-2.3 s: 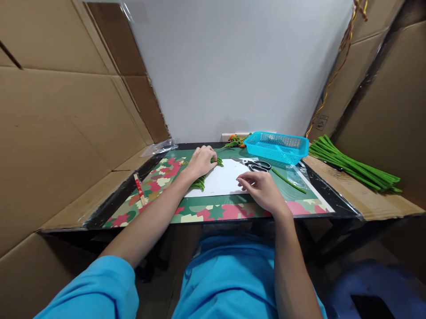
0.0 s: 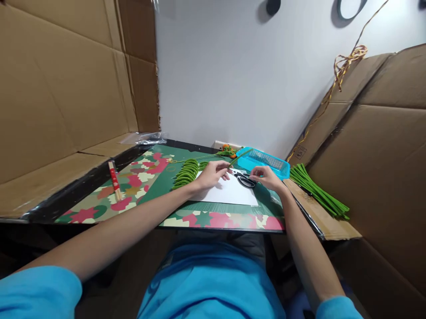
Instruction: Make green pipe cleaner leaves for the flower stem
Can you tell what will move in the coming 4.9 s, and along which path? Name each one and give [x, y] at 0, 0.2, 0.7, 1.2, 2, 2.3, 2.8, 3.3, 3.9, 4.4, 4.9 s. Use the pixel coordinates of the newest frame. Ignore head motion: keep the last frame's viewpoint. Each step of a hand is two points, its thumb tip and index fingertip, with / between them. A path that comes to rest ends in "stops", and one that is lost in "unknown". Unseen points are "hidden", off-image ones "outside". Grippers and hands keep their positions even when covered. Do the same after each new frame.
green pipe cleaner: [240, 156] [231, 151] [244, 164] [249, 167] [247, 169] [247, 168] [247, 171] stops
left hand: [231, 170]/[232, 169] [232, 166]/[229, 167] [237, 175]/[235, 173] [240, 181]/[233, 184] [233, 173]/[229, 177] [232, 171]/[228, 177] [233, 168]/[228, 174] [234, 170]/[229, 175] stops
right hand: [249, 176]/[251, 179] [258, 178]/[255, 178] [245, 165]/[241, 169] [246, 159]/[241, 172] [233, 168]/[237, 180] [234, 169]/[236, 179] [235, 168]/[235, 179] [236, 168]/[237, 178] stops

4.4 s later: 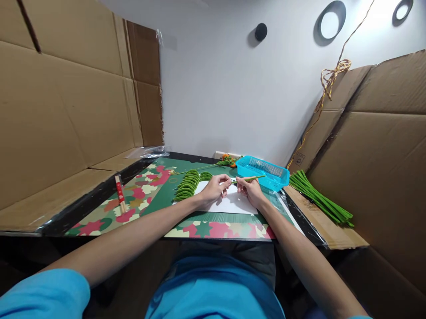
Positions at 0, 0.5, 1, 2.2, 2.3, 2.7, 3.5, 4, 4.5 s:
green pipe cleaner: [248, 179] [249, 180] [249, 179] [237, 172] [233, 165] [229, 164] [224, 152] [222, 150] [229, 158]
left hand: [236, 179]/[231, 184] [236, 180]/[231, 185] [233, 179]/[230, 185] [228, 169]/[222, 175] [227, 167]/[220, 173] [225, 170]/[218, 171] [213, 157]/[210, 162] [212, 156]/[209, 161] [218, 160]/[215, 166]
right hand: [236, 175]/[238, 186] [236, 178]/[239, 186] [238, 177]/[240, 185] [240, 185]/[238, 180] [244, 184]/[241, 178] [245, 188]/[242, 181] [239, 184]/[237, 174] [233, 187]/[234, 176] [236, 183]/[233, 175]

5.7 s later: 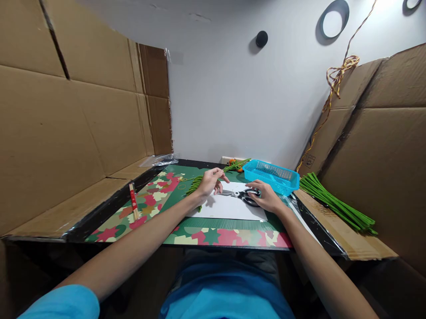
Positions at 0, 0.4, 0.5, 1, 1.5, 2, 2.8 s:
green pipe cleaner: [236, 165] [246, 182] [246, 182] [246, 182] [244, 185] stops
left hand: [226, 169]/[223, 176] [237, 180]/[232, 186] [238, 180]/[233, 186] [240, 182]/[239, 187] [243, 187]/[239, 192] [242, 190]/[238, 194] [238, 185]/[236, 186]
right hand: [249, 192]/[244, 188] [249, 182]/[246, 181] stops

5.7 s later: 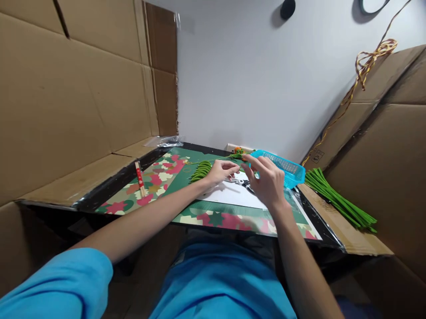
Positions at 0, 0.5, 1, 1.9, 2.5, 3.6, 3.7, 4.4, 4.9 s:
left hand: [243, 169]/[240, 171] [235, 161]/[232, 164] [234, 163]/[231, 166] [235, 168]/[231, 170] [234, 166]/[232, 168] [242, 171]/[237, 173] [241, 171]/[237, 173] [245, 174]/[240, 176] [240, 171]/[237, 169]
right hand: [245, 172]/[239, 162] [244, 172]/[241, 172] [239, 176]/[239, 180] [246, 174]/[241, 177] [241, 175]/[241, 177] [241, 175]/[239, 174] [240, 175]/[238, 174] [244, 171]/[243, 163] [243, 172]/[240, 167]

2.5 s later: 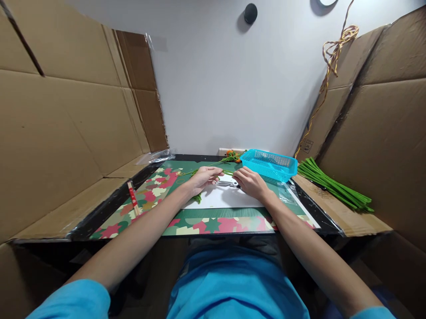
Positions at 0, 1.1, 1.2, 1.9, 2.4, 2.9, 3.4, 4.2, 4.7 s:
green pipe cleaner: [228, 173] [230, 174] [230, 174] [233, 172] [232, 172] [230, 172] [232, 172] [232, 172] [220, 167]
left hand: [225, 170]/[223, 172] [232, 174]/[229, 176] [232, 173]/[229, 176] [235, 176]/[232, 178] [230, 174]/[229, 172] [228, 170]/[224, 169] [231, 173]/[226, 170] [232, 174]/[229, 175] [223, 164]/[219, 167]
right hand: [233, 177]/[234, 179] [232, 177]/[231, 177] [231, 177]/[230, 176] [235, 173]/[233, 166] [234, 173]/[231, 170] [235, 173]/[232, 173] [235, 172]/[235, 179] [234, 173]/[234, 172] [235, 182]/[235, 181]

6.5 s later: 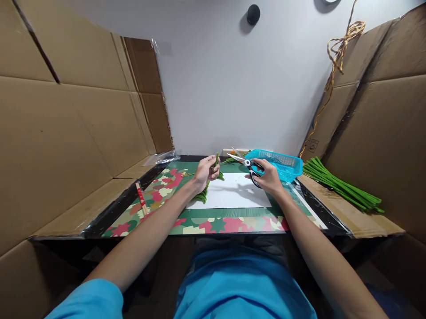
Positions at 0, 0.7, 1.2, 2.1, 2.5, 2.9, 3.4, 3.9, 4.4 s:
green pipe cleaner: [216, 162] [223, 168] stops
black-handled scissors: [250, 165] [245, 170] [244, 172] [243, 172] stops
left hand: [221, 156]/[218, 162] [227, 163]/[225, 168] [229, 165]/[227, 170] [232, 164]/[228, 170] [233, 165]/[228, 170] [234, 167]/[229, 171] [233, 165]/[229, 169] [234, 167]/[230, 169] [233, 166]/[228, 171]
right hand: [247, 174]/[249, 161] [246, 176]/[244, 165] [253, 178]/[245, 168] [250, 178]/[245, 167] [248, 178]/[243, 168] stops

